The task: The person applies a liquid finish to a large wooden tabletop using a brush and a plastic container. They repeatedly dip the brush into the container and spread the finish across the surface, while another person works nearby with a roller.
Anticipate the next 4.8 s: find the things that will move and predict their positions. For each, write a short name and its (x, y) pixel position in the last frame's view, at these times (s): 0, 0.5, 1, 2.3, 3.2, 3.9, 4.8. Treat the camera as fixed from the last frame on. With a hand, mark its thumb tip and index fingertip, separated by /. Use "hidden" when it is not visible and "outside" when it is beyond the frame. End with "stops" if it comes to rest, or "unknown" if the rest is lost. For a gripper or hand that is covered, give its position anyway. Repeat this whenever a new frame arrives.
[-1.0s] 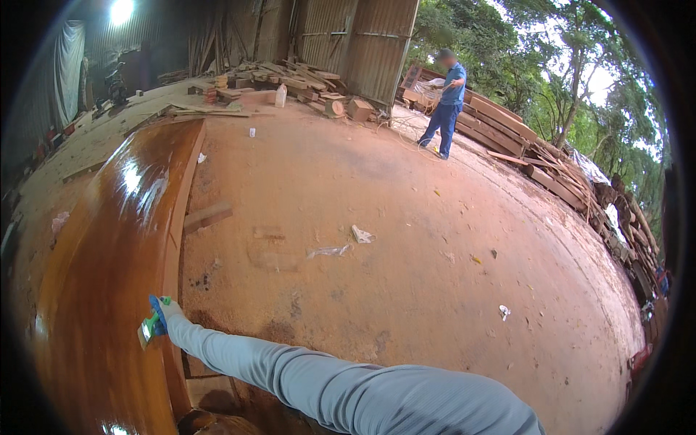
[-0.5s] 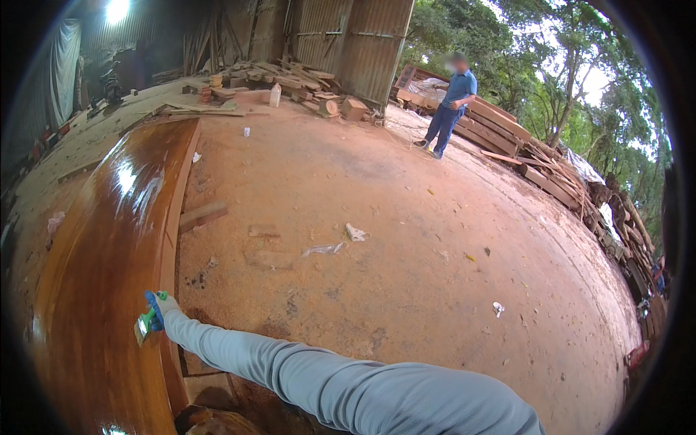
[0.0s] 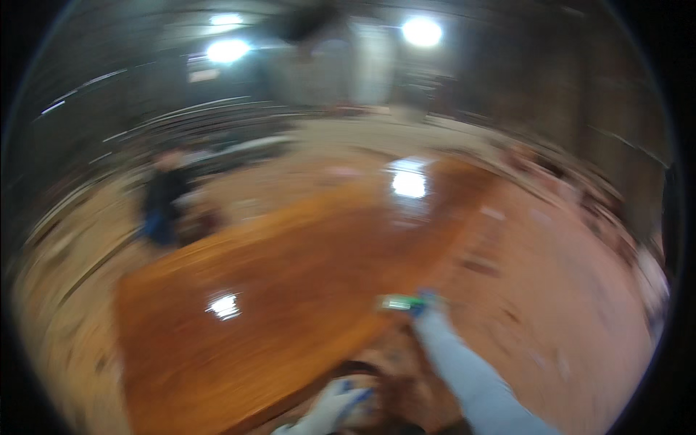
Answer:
green-handled paintbrush: (400, 303) (362, 299) (345, 330) (391, 266) (395, 299) (471, 263) (419, 262)
cut-open plastic jug with yellow label: (357, 394) (365, 394) (356, 416) (325, 421) (263, 426) (247, 299) (269, 284)
left hand: (370, 387)/(377, 386) (373, 399)/(375, 399) (371, 415)/(361, 415) outside outside/(237, 424) (239, 260)/(232, 254) (263, 227)/(253, 230)
right hand: (432, 293)/(426, 293) (377, 281)/(374, 289) (353, 310)/(350, 314) (384, 258)/(385, 257) (396, 288)/(396, 289) (479, 257)/(476, 255) (429, 257)/(424, 258)

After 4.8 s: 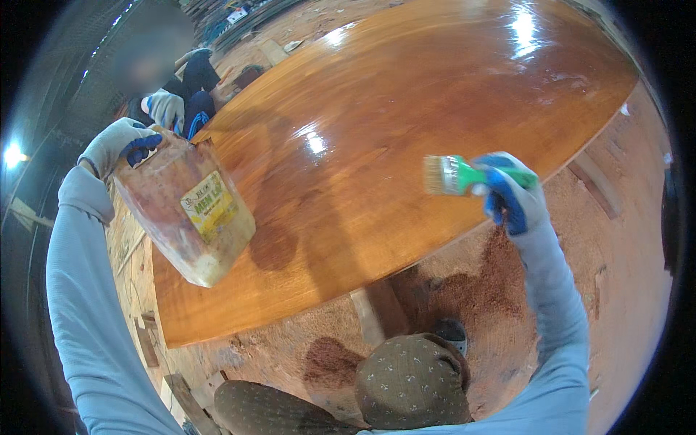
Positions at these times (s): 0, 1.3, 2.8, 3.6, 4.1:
green-handled paintbrush: (465, 175) (456, 89) (478, 244) (239, 113) (251, 102)
cut-open plastic jug with yellow label: (187, 209) (174, 202) (205, 191) (205, 197) (209, 193)
left hand: (159, 136)/(154, 144) (147, 146)/(147, 148) (142, 125)/(153, 123) (144, 117)/(151, 100) (157, 131)/(164, 108)
right hand: (491, 171)/(480, 168) (469, 67)/(466, 69) (492, 263)/(487, 249) (211, 90)/(224, 86) (239, 56)/(253, 60)

